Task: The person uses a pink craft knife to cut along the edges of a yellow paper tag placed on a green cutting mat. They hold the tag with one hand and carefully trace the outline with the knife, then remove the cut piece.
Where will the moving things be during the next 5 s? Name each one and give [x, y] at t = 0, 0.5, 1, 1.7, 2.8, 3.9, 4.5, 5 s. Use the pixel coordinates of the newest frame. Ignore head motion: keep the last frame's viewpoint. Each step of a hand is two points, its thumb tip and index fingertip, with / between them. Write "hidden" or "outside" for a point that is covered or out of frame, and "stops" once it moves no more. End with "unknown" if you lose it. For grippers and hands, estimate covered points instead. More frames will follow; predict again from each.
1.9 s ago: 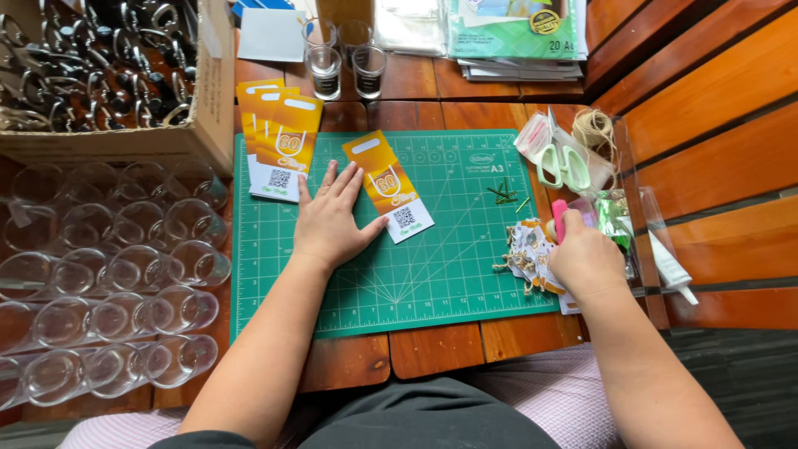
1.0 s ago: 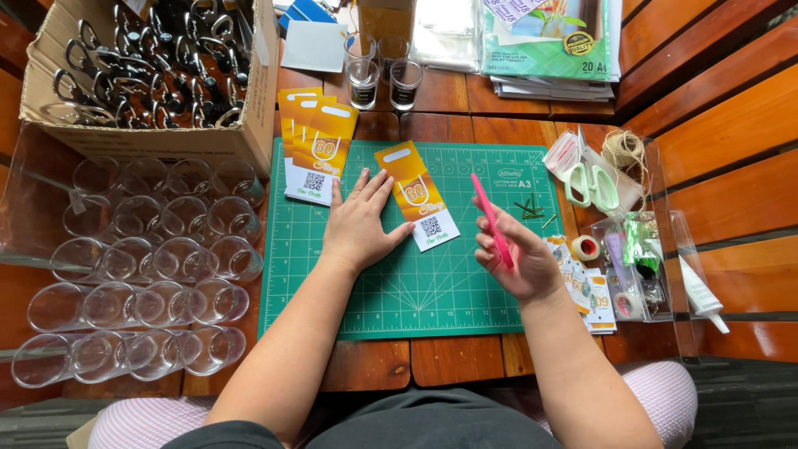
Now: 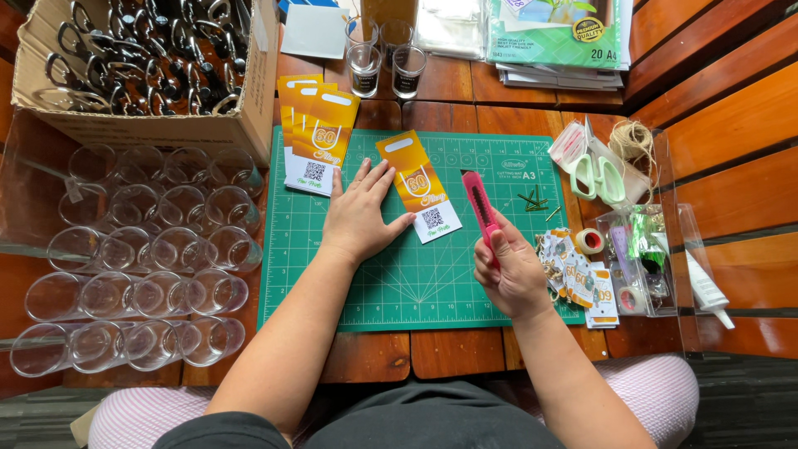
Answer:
pink craft knife: [483, 217] [498, 220] [504, 218] [537, 211] [444, 205] [440, 208] stops
left hand: [412, 216]/[394, 171] [412, 216]/[395, 171] [417, 219]/[390, 167] [416, 228]/[400, 173] [415, 223]/[400, 172] [414, 222]/[400, 172] [419, 231]/[400, 170] [419, 230]/[399, 171]
right hand: [498, 229]/[486, 202] [504, 231]/[489, 217] [508, 234]/[493, 218] [576, 198]/[535, 195] [418, 185]/[419, 173] [415, 188]/[418, 177] [412, 188]/[415, 182] [411, 189]/[414, 184]

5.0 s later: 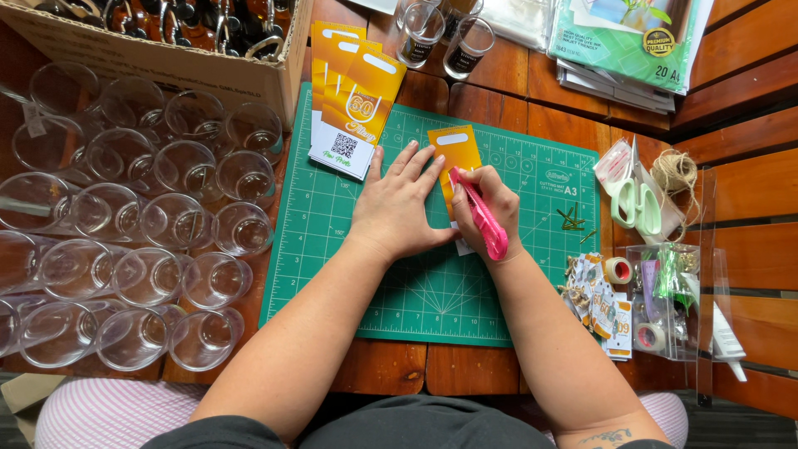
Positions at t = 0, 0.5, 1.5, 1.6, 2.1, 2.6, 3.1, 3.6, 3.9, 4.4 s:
pink craft knife: [480, 215] [479, 216] [483, 219] [482, 219] [482, 222] [483, 223] [483, 226] [484, 228] stops
right hand: [457, 185]/[462, 180] [458, 186]/[465, 180] [459, 191]/[464, 187] [457, 192]/[464, 187] [457, 192]/[465, 189] [459, 195]/[466, 192] [461, 197]/[467, 195] [461, 202]/[469, 199] stops

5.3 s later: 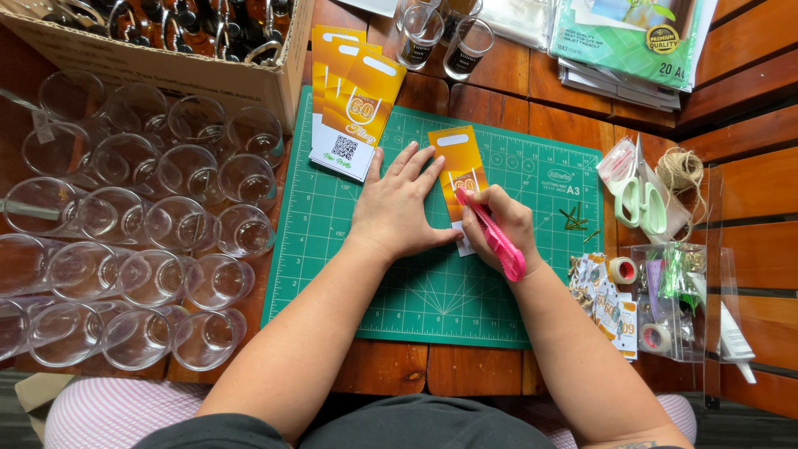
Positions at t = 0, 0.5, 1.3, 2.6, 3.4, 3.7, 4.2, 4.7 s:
pink craft knife: [493, 234] [494, 236] [498, 234] [507, 231] [505, 234] [509, 228] [508, 229] [530, 210]
right hand: [465, 209]/[471, 203] [465, 211]/[472, 206] [466, 214]/[474, 205] [473, 213]/[479, 211] [469, 213]/[472, 211] [470, 208]/[473, 209] [470, 211]/[472, 209] [490, 196]/[493, 183]

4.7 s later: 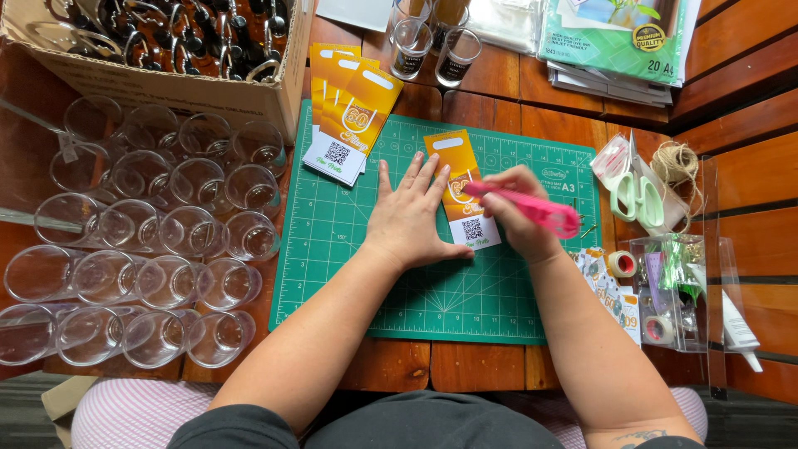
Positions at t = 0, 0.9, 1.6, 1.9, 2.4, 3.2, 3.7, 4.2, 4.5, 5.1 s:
pink craft knife: [524, 207] [502, 209] [480, 218] [473, 219] [470, 223] [469, 225] [469, 226] [478, 224] stops
yellow paper tag with QR code: [461, 190] [451, 177] [454, 186] stops
left hand: [470, 254]/[447, 168] [433, 217]/[431, 174] [435, 218]/[439, 174] stops
right hand: [484, 195]/[486, 183] [475, 183]/[476, 168] [455, 194]/[458, 180] [450, 195]/[452, 182] [449, 198]/[451, 187] [448, 201]/[452, 193] stops

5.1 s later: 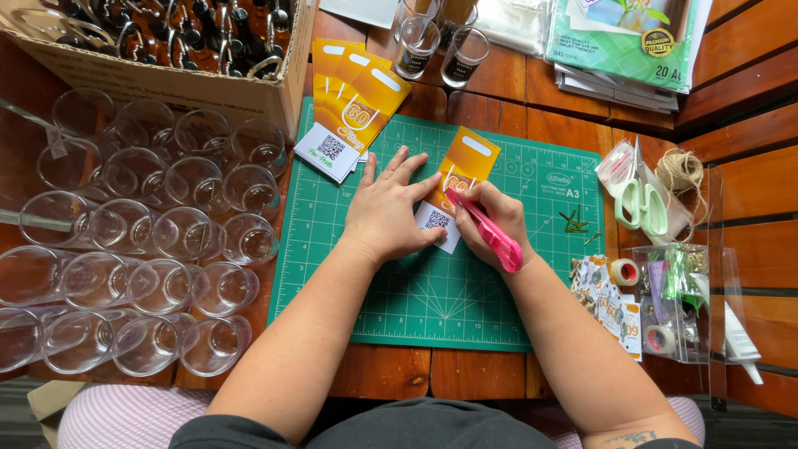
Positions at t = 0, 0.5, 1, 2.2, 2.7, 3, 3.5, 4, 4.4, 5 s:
pink craft knife: [486, 229] [492, 228] [497, 227] [504, 224] [514, 214] [516, 168] [505, 149] [497, 146] [496, 149] [504, 140]
left hand: [444, 234]/[443, 177] [443, 233]/[442, 177] [444, 234]/[443, 177] [444, 232]/[443, 177] [457, 245]/[443, 173] [453, 244]/[437, 171] [446, 230]/[439, 190] [447, 223]/[439, 193] [451, 230]/[444, 176] [444, 228]/[445, 175]
right hand: [458, 208]/[462, 199] [459, 210]/[463, 201] [462, 210]/[468, 202] [464, 213]/[466, 206] [474, 200]/[474, 188] [489, 146]/[487, 132] [482, 124]/[480, 115] [469, 126]/[467, 117] [469, 127]/[467, 119] [473, 126]/[472, 113]

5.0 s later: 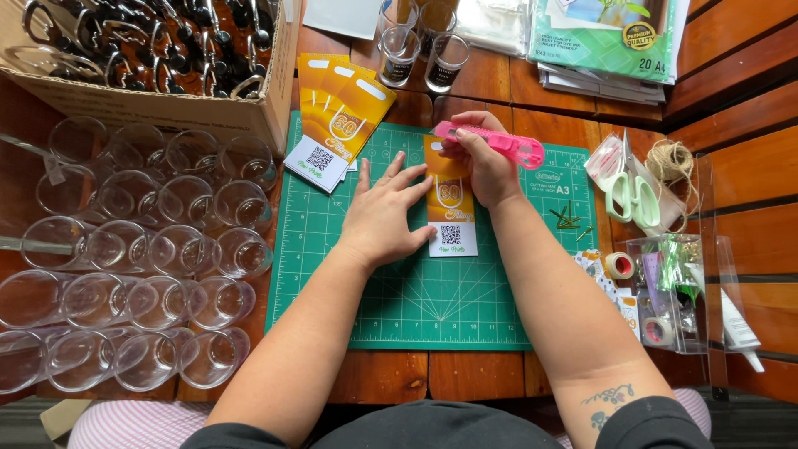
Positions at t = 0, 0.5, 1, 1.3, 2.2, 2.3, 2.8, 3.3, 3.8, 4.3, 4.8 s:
pink craft knife: [490, 142] [494, 180] [478, 204] [475, 205] [473, 207] [473, 206] [472, 207] [472, 206] [471, 207] [470, 210] [467, 213]
right hand: [458, 130]/[457, 117] [461, 159]/[462, 152] [454, 181]/[454, 172] [451, 183]/[451, 174] [447, 184]/[447, 175] [447, 184]/[447, 176] [447, 184]/[448, 175] [447, 183]/[447, 175] [448, 183]/[447, 176] [447, 185]/[449, 180] [446, 186]/[448, 184]

